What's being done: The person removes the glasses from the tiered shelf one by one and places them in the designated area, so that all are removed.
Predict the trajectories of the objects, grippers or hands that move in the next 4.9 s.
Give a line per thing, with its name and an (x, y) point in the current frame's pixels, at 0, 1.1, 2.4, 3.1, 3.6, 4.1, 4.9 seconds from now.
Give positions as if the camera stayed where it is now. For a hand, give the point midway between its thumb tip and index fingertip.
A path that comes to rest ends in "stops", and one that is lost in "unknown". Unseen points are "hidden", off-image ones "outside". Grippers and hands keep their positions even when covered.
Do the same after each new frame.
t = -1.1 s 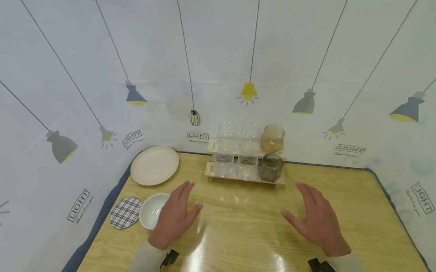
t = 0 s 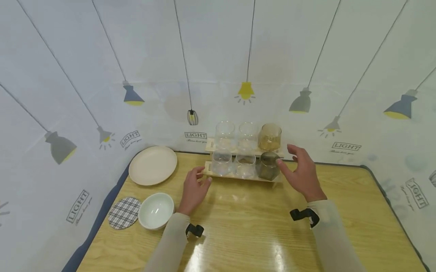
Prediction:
amber glass: (270, 138) (269, 137) (278, 138) (299, 147) (303, 159) stops
right hand: (281, 152) (272, 135) (279, 137) (300, 146) (302, 157) (300, 160) (304, 155)

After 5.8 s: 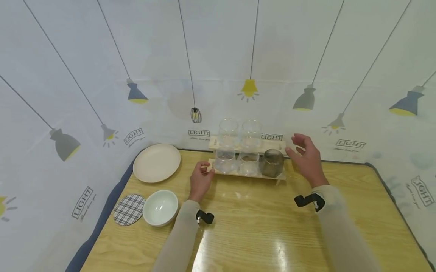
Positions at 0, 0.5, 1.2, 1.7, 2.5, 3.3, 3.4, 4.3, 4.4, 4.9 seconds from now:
clear glass: (251, 132) (251, 132) (251, 132) (251, 132) (262, 130) (300, 135) (305, 137) (336, 150) (338, 152) (333, 163)
right hand: (287, 141) (266, 133) (250, 131) (251, 131) (260, 128) (300, 131) (305, 132) (333, 144) (335, 146) (333, 156)

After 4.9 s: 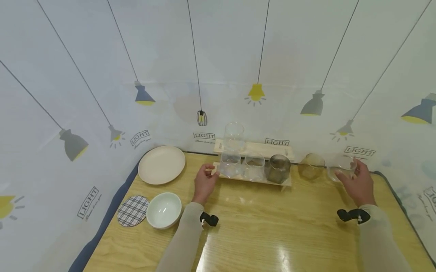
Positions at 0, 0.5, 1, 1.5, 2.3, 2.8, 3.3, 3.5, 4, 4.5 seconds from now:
right hand: (340, 162) (340, 165) (341, 164) (345, 160) (314, 147) (287, 142) (262, 136) (252, 136) (238, 132) (234, 133)

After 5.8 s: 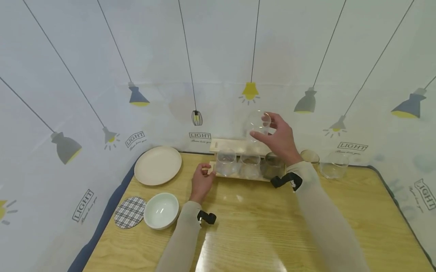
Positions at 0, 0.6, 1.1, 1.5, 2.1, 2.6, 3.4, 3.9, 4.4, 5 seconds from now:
clear glass: (258, 126) (287, 132) (314, 138) (333, 143) (350, 151) (367, 156) (365, 169) (362, 170) stops
right hand: (256, 124) (284, 129) (312, 133) (328, 138) (348, 143) (366, 148) (363, 163) (362, 166) (369, 170) (349, 163)

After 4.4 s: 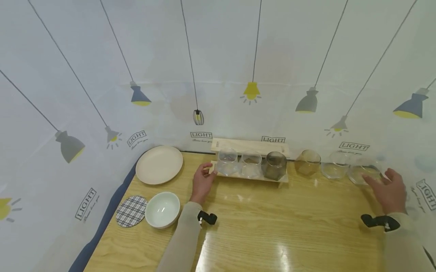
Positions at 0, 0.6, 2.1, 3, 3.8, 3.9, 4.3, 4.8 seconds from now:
smoky dark glass: (275, 165) (275, 165) (274, 166) (283, 170) (304, 180) (307, 181) (311, 182) (312, 182)
right hand: (371, 170) (351, 163) (274, 161) (283, 166) (304, 176) (305, 176) (309, 176) (311, 176)

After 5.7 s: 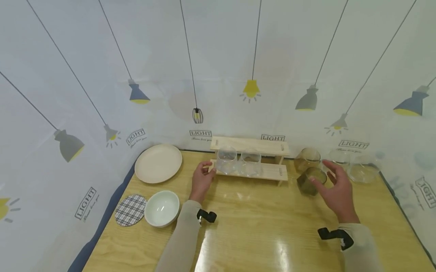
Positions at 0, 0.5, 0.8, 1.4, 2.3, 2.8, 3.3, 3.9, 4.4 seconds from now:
clear glass: (250, 163) (250, 163) (250, 163) (250, 163) (251, 162) (255, 167) (269, 174) (306, 178) (332, 177)
right hand: (312, 166) (291, 164) (279, 162) (255, 160) (250, 160) (255, 164) (269, 171) (303, 176) (328, 176)

